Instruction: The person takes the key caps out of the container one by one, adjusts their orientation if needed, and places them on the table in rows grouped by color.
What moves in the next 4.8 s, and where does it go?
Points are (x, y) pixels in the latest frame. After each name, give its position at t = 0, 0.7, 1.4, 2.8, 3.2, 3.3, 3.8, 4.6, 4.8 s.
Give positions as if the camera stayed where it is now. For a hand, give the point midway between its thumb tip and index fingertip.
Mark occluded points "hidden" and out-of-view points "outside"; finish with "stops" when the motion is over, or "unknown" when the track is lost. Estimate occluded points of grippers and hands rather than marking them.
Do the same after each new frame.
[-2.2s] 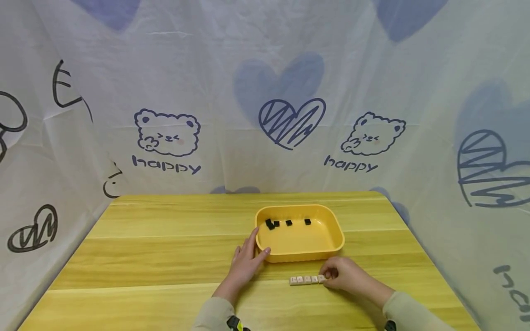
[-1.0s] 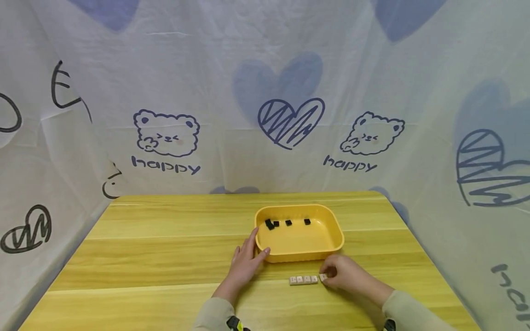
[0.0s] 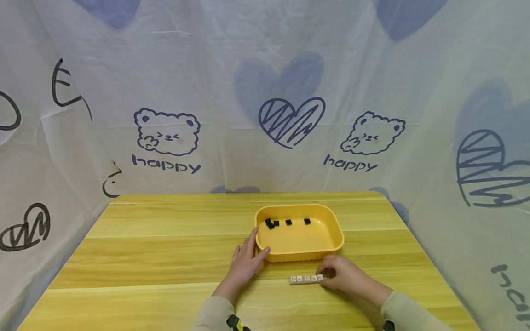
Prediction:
black key cap: (307, 221) (307, 221) (307, 221) (313, 237) (314, 239) (313, 238) (313, 232) (309, 246) (304, 258)
right hand: (312, 274) (308, 244) (302, 223) (307, 236) (307, 237) (308, 237) (308, 231) (303, 245) (300, 256)

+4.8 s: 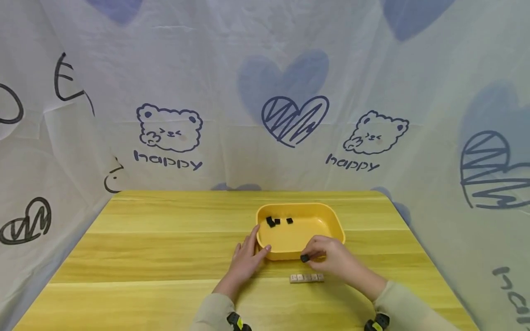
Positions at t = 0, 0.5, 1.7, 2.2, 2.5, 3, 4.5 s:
black key cap: (305, 257) (297, 281) (295, 290) stops
black key cap: (290, 221) (290, 221) (290, 221) (290, 221) (290, 221) hidden (300, 234)
right hand: (301, 255) (296, 277) (293, 284) (291, 264) (289, 244) (284, 228) (296, 232)

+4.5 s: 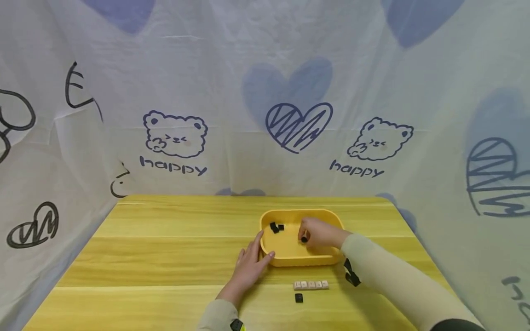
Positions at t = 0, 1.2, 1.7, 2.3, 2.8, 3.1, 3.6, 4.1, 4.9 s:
black key cap: (304, 240) (309, 266) (308, 287) (309, 298) stops
right hand: (300, 238) (306, 264) (306, 283) (304, 292) (304, 292) (303, 292) (303, 291) (299, 265) (279, 234)

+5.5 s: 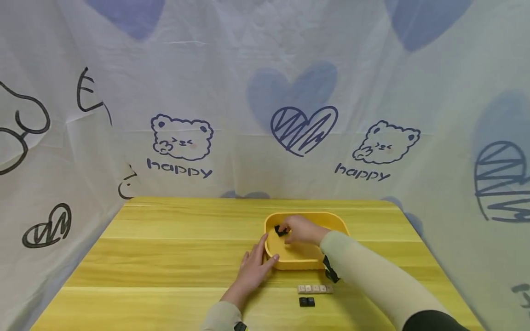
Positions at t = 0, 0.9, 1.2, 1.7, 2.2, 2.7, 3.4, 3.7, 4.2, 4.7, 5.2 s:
black key cap: (280, 234) (285, 238) (292, 245) (302, 246) (313, 246) (319, 267) (320, 295) (319, 300) stops
right hand: (279, 234) (283, 238) (288, 243) (297, 245) (309, 245) (315, 264) (316, 290) (316, 296) stops

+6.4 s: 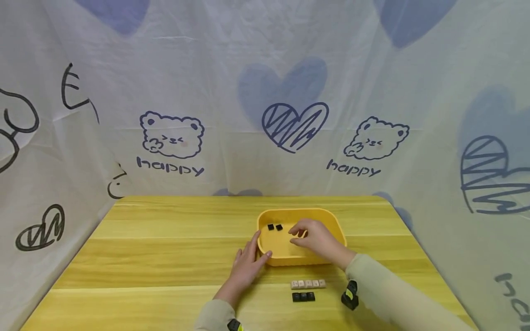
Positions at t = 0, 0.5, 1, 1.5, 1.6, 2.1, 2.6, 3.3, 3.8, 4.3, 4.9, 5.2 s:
black key cap: (279, 227) (279, 227) (279, 228) (283, 233) (286, 238) (295, 243) (304, 238) (320, 257) (324, 273) (323, 284) (320, 294) (319, 294)
right hand: (286, 235) (279, 229) (277, 229) (280, 235) (282, 237) (291, 241) (299, 237) (314, 254) (319, 269) (318, 281) (315, 290) (314, 290)

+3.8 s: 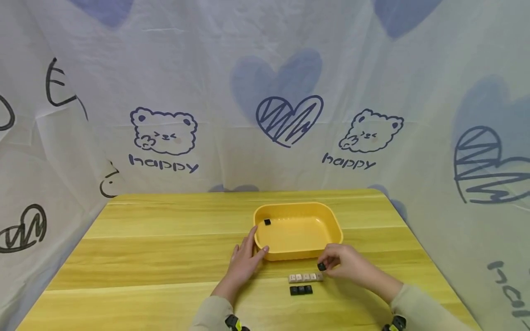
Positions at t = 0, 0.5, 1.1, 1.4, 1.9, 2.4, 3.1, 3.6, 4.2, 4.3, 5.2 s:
black key cap: (321, 267) (320, 277) (317, 288) stops
black key cap: (267, 222) (267, 222) (267, 222) (267, 222) (267, 222) (267, 222) (267, 222) (267, 222) (267, 223) (268, 225) (284, 238)
right hand: (316, 263) (315, 274) (312, 283) (311, 284) (310, 284) (307, 275) (283, 236) (268, 227) (265, 226) (266, 227) (279, 237)

